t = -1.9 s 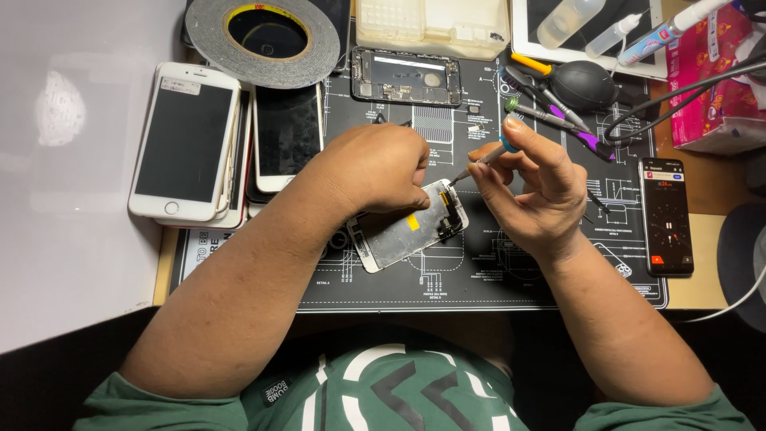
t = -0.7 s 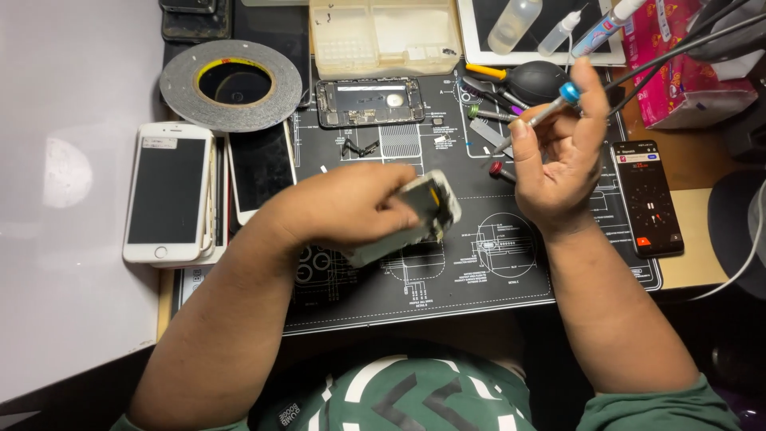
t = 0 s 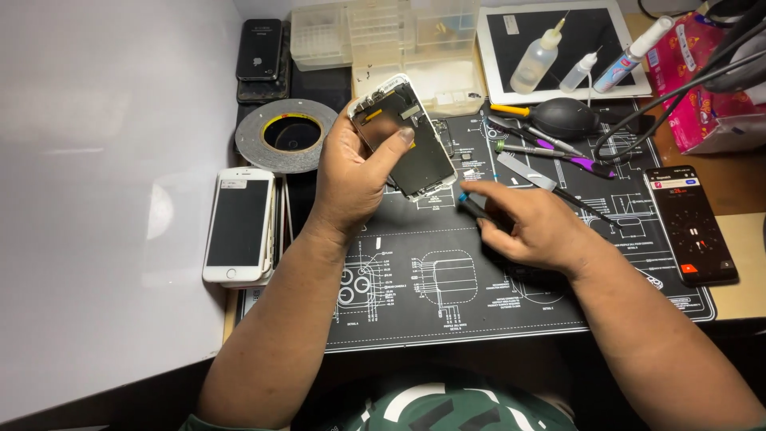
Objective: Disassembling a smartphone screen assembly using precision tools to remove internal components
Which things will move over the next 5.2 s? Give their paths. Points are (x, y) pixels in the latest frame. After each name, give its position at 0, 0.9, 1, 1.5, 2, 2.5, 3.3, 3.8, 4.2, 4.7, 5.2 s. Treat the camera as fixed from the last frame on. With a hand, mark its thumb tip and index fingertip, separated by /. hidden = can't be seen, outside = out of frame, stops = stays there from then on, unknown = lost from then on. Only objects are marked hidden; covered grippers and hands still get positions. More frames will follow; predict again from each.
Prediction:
white phone screen assembly: (402, 138) (408, 140) (409, 140) (394, 160) (435, 254) (420, 190) (450, 227) (451, 239) (466, 238) (466, 230) (474, 214)
blue-capped precision screwdriver: (483, 211) (481, 221) (481, 221) (484, 206) (540, 151) (519, 253) (574, 219) (544, 221) (544, 232) (538, 224) (536, 221)
left hand: (414, 132)/(401, 109) (379, 108)/(393, 103) (382, 110)/(397, 103) (397, 117)/(397, 111) (463, 235)/(468, 219) (428, 155)/(437, 158) (462, 215)/(479, 193) (427, 253)/(444, 225) (422, 253)/(430, 230) (418, 246)/(404, 230) (422, 209)/(425, 203)
right hand: (487, 221)/(466, 182) (483, 229)/(453, 206) (482, 230)/(453, 207) (486, 218)/(465, 184) (539, 164)/(559, 127) (531, 253)/(513, 238) (568, 231)/(547, 239) (527, 226)/(527, 220) (518, 231)/(514, 230) (516, 228)/(513, 225) (517, 224)/(510, 221)

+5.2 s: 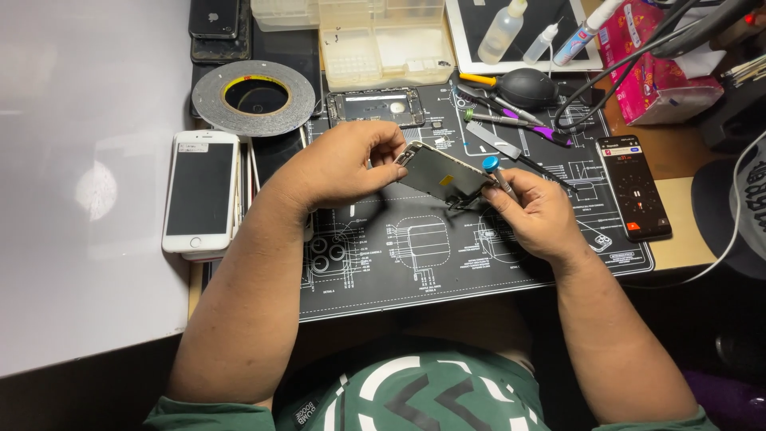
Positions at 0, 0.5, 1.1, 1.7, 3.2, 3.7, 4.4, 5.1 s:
white phone screen assembly: (445, 176) (446, 174) (445, 175) (449, 174) (419, 199) (436, 191) (434, 136) (438, 161)
blue-capped precision screwdriver: (503, 182) (503, 182) (502, 183) (513, 175) (519, 178) (525, 174) (522, 176) (513, 182)
left hand: (395, 171)/(398, 166) (404, 166)/(407, 161) (401, 163)/(410, 163) (405, 128)/(400, 148) (428, 174)/(437, 174) (433, 194)/(442, 175) (429, 128)/(419, 110) (431, 154)/(422, 128)
right hand: (486, 186)/(479, 184) (487, 185)/(481, 185) (486, 186)/(479, 185) (496, 181)/(490, 186) (506, 188)/(500, 185) (508, 184)/(504, 180) (507, 183)/(504, 181) (496, 186)/(494, 189)

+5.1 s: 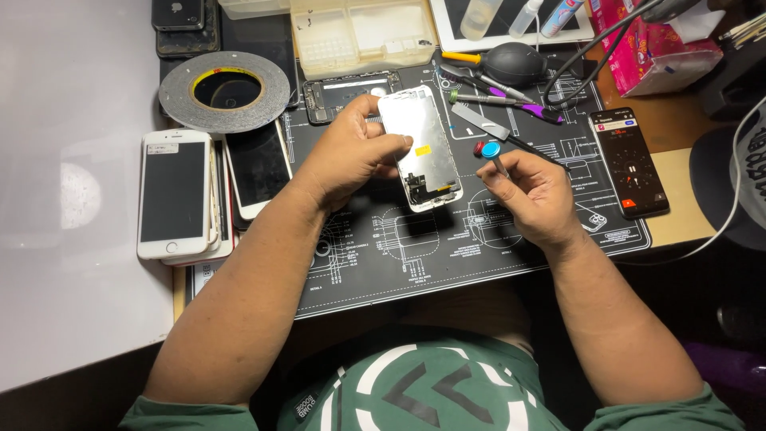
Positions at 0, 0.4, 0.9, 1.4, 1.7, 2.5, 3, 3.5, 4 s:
white phone screen assembly: (420, 148) (431, 146) (441, 143) (439, 142) (421, 140) (399, 214) stops
blue-capped precision screwdriver: (499, 165) (488, 180) (500, 176) (491, 182) (496, 174) (473, 187) (464, 165) (461, 148) (461, 148)
small black flex cable: hidden hidden hidden hidden hidden hidden hidden (379, 111) (402, 106)
left hand: (412, 141)/(402, 114) (421, 147)/(409, 116) (429, 148)/(422, 114) (430, 144)/(426, 109) (416, 131)/(414, 105) (392, 166)/(369, 178) (360, 152)/(349, 143) (380, 127)/(385, 111) (393, 99)/(393, 82)
right hand: (483, 171)/(481, 174) (471, 192)/(470, 192) (470, 186)/(479, 197) (468, 189)/(474, 197) (476, 187)/(472, 183) (479, 191)/(472, 178) (477, 176)/(473, 164) (438, 125)/(434, 110) (417, 114)/(415, 81)

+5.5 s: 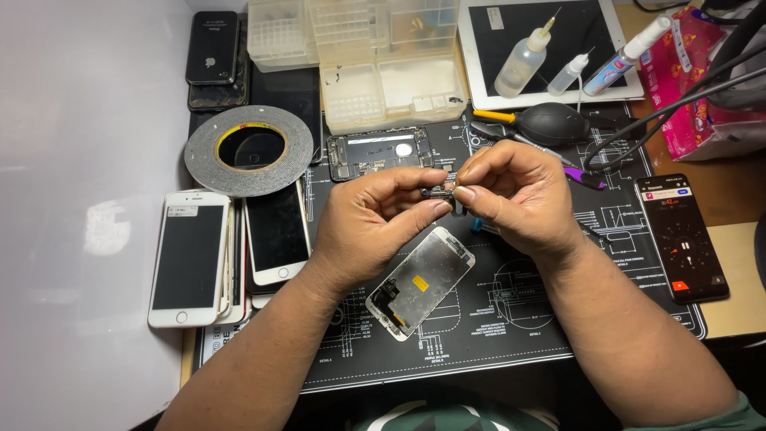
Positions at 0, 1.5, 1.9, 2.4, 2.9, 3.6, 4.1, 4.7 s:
small black flex cable: (444, 193) (429, 184) (433, 190) (426, 191) (439, 204) stops
flat metal pry tool: hidden (514, 126) (563, 73) (533, 159) (501, 190) (499, 201) (497, 200) (488, 204)
left hand: (442, 205)/(442, 168) (429, 189)/(421, 166) (435, 198)/(429, 173) (426, 196)/(429, 166) (434, 207)/(420, 153) stops
right hand: (458, 193)/(468, 178) (503, 155)/(516, 151) (556, 105)/(558, 122) (496, 163)/(507, 153) (462, 192)/(492, 194) (460, 201)/(486, 206) (461, 201)/(481, 202) (455, 202)/(475, 207)

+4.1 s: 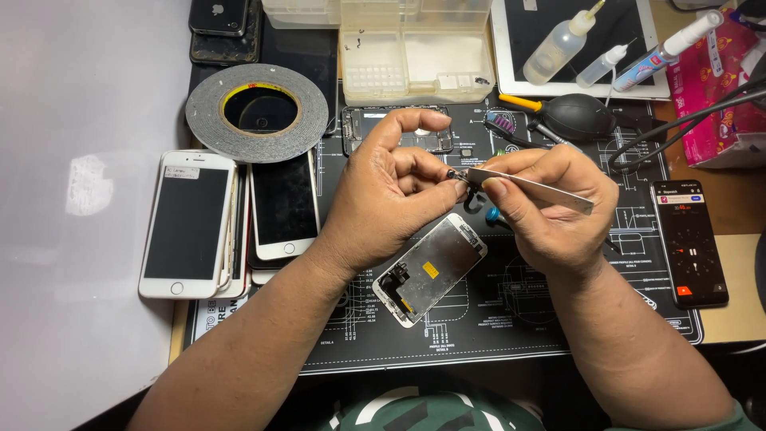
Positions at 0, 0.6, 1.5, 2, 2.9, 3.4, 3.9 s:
small black flex cable: (466, 188) (466, 192) (465, 191) (465, 189) (458, 161) (446, 148) (463, 152)
flat metal pry tool: (530, 189) (521, 193) (519, 199) (515, 192) (526, 189) (524, 194) (541, 154)
left hand: (464, 187)/(447, 129) (461, 190)/(449, 130) (462, 187)/(446, 129) (460, 186)/(447, 129) (446, 164)/(434, 156) (431, 150)/(451, 141) (454, 160)/(454, 145)
right hand: (491, 187)/(512, 190) (484, 188)/(506, 194) (482, 192)/(499, 195) (483, 192)/(502, 188) (489, 176)/(516, 157) (479, 183)/(485, 169) (504, 155)/(508, 149)

